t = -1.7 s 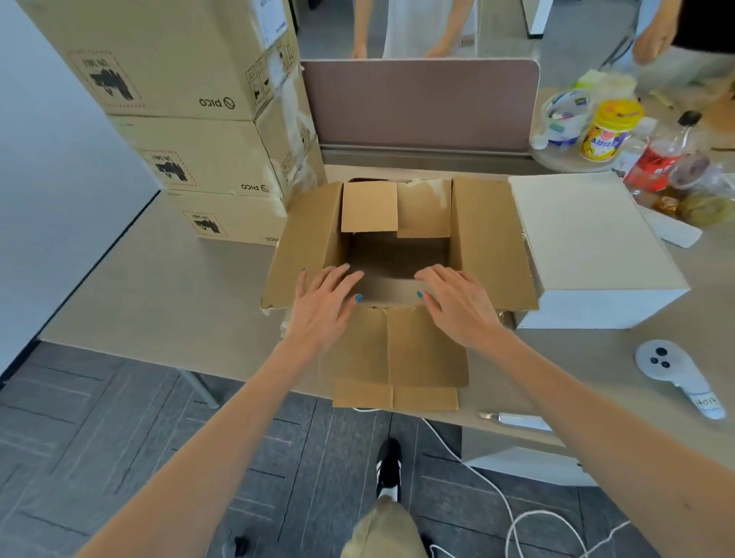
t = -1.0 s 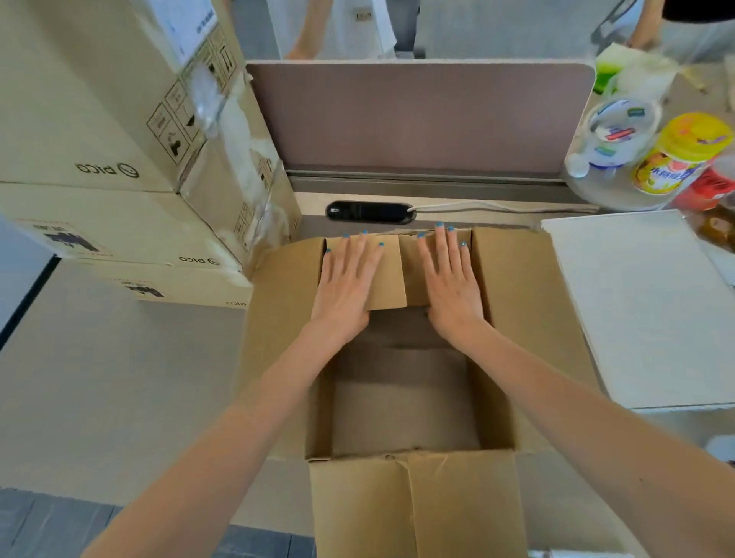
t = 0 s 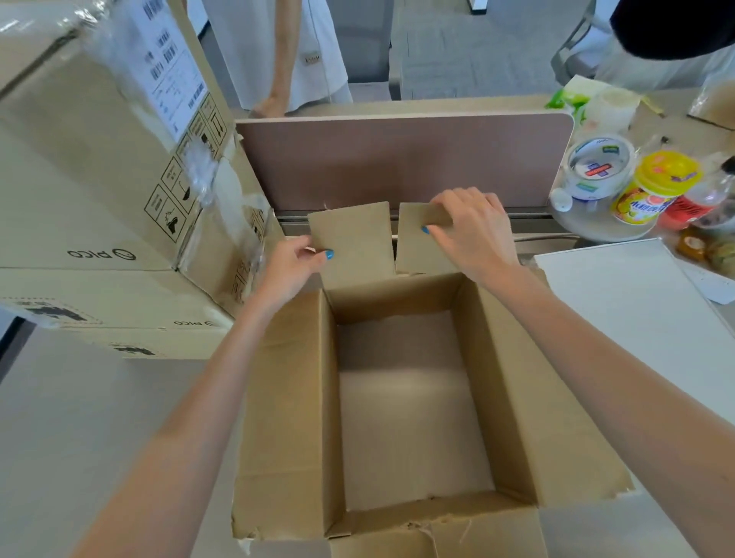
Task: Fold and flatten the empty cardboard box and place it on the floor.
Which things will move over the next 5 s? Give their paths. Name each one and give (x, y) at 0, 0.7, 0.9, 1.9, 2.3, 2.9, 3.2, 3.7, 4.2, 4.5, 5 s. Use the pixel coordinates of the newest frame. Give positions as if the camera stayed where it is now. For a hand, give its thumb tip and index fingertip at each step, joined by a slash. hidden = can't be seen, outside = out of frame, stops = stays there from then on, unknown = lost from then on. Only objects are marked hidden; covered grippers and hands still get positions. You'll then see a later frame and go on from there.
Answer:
empty brown cardboard box: (416, 403) (414, 403) (420, 405) (521, 458) (563, 482) (668, 545) outside outside hidden outside (422, 488)
left hand: (324, 259)/(329, 252) (302, 298)/(312, 296) (303, 289)/(313, 288) (385, 145)/(320, 124) (380, 159)/(355, 108) (313, 165)/(397, 30) unknown
right hand: (431, 224)/(436, 201) (388, 283)/(374, 271) (395, 274)/(378, 266) (458, 274)/(456, 251) (597, 278)/(592, 257) unknown

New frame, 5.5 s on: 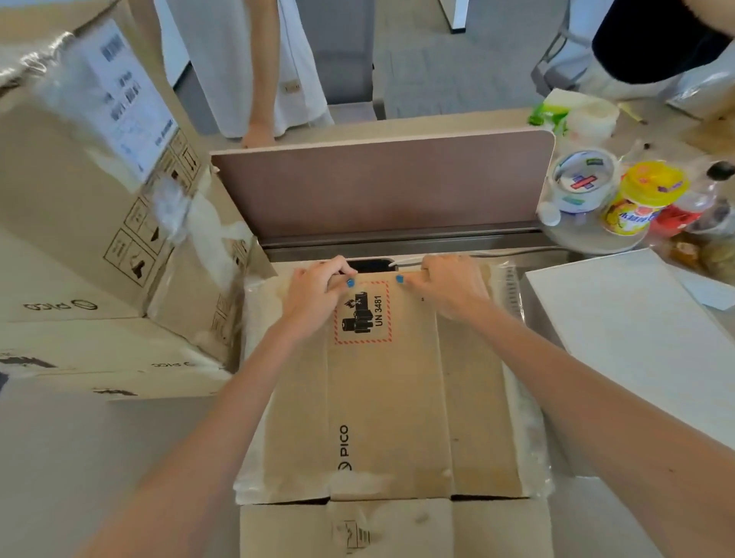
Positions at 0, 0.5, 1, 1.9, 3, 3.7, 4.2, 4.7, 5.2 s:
empty brown cardboard box: (390, 426) (386, 418) (386, 423) (386, 450) (386, 442) (385, 450) (385, 443) (385, 437) (384, 446)
left hand: (350, 280)/(356, 280) (355, 322)/(359, 294) (355, 337)/(355, 310) (350, 432)/(346, 395) (348, 446)/(344, 410) (340, 515)/(332, 465) (294, 451)/(267, 425) (283, 415)/(267, 411) (283, 422)/(269, 414)
right hand: (402, 271)/(426, 282) (405, 318)/(413, 298) (394, 350)/(406, 316) (414, 436)/(418, 397) (417, 451)/(422, 409) (425, 525)/(435, 461) (460, 452)/(494, 415) (468, 405)/(511, 406) (480, 406)/(493, 406)

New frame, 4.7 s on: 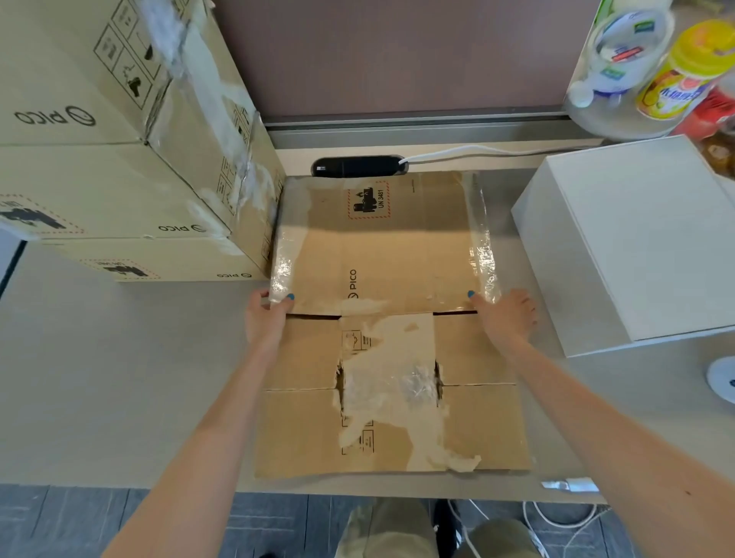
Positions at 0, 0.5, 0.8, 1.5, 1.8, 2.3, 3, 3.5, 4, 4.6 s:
empty brown cardboard box: (388, 320) (388, 323) (398, 355) outside outside outside outside outside outside outside
left hand: (290, 296)/(274, 294) (291, 299)/(277, 292) (285, 340)/(267, 335) outside outside outside outside outside outside outside
right hand: (471, 293)/(513, 297) (483, 290)/(496, 292) (505, 318)/(516, 319) (404, 481)/(418, 473) (199, 543)/(233, 513) outside outside outside outside outside

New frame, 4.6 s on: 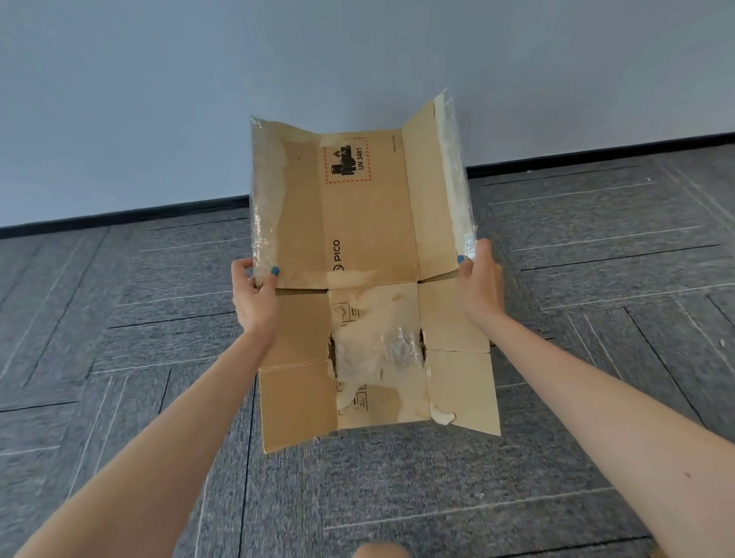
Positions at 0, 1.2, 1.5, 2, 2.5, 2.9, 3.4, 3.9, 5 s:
empty brown cardboard box: (372, 281) (428, 279) (435, 279) (433, 282) (435, 280) (427, 286) (414, 289) (353, 297) (354, 289)
left hand: (270, 272)/(258, 264) (351, 260)/(341, 259) (360, 266)/(348, 264) (358, 274)/(351, 263) (376, 275)/(350, 253) (361, 296)/(345, 273) (341, 280)/(333, 264) (281, 292)/(267, 283) (336, 396)/(327, 339)
right hand: (474, 260)/(474, 260) (512, 256)/(521, 250) (517, 259)/(525, 244) (477, 287)/(477, 263) (460, 300)/(469, 271) (458, 309)/(460, 280) (442, 316)/(446, 291) (388, 344)/(390, 309) (382, 381)/(380, 320)

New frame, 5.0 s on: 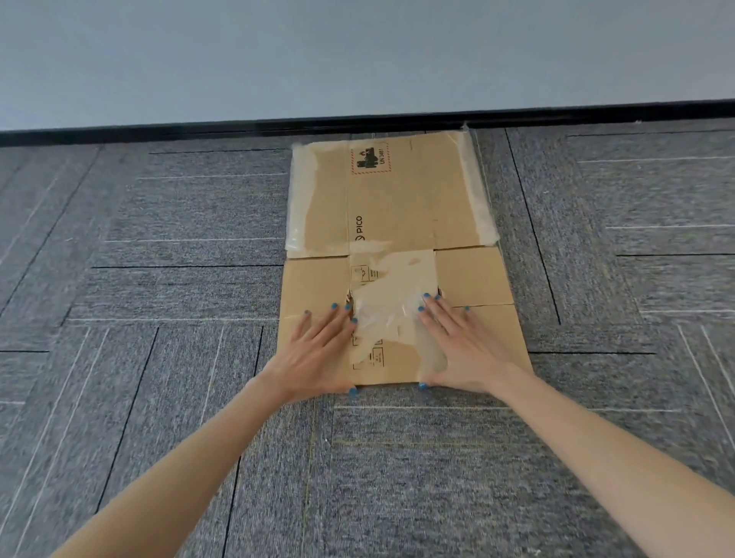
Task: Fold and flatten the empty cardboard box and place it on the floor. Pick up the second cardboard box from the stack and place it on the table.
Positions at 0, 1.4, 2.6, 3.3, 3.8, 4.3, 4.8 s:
empty brown cardboard box: (394, 255) (397, 233) stops
left hand: (356, 391)/(351, 316) (476, 476)/(460, 399) unknown
right hand: (418, 380)/(424, 301) outside/(686, 495) unknown

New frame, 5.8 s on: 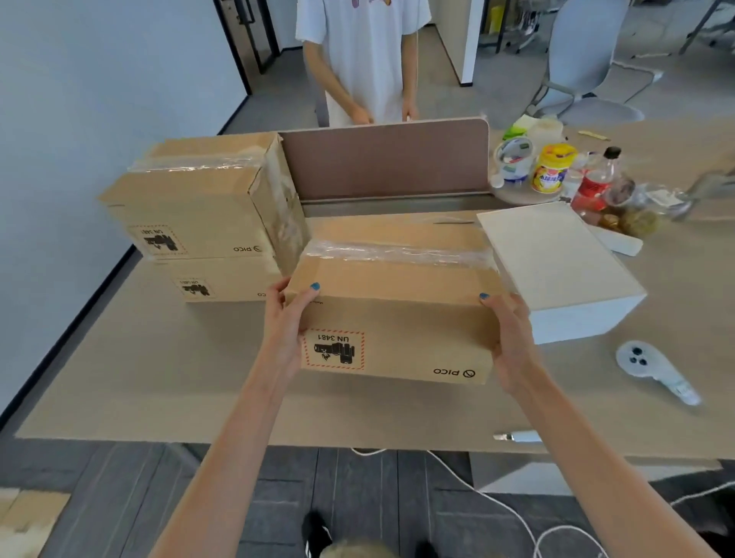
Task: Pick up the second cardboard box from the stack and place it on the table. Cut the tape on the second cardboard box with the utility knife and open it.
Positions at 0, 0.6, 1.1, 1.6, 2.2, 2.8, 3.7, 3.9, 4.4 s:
taped brown cardboard box: (397, 297) (405, 320) (407, 320) (399, 315) stops
white utility knife: (520, 436) (520, 436) (520, 436) (515, 434) (514, 381) (515, 310) (515, 292) (515, 298) (527, 324)
left hand: (320, 287)/(300, 279) (339, 339)/(319, 325) (360, 351)/(352, 313) (465, 364)/(466, 323) (469, 364)/(468, 327) (468, 319)/(469, 292) (477, 318)/(466, 290) (477, 318)/(466, 289) (470, 320)/(465, 289)
right hand: (478, 296)/(483, 293) (468, 329)/(476, 313) (471, 349)/(486, 332) (521, 434)/(514, 419) (515, 388)/(511, 390) (524, 322)/(509, 325) (517, 300)/(528, 312) (516, 307)/(525, 320) (526, 331)/(538, 345)

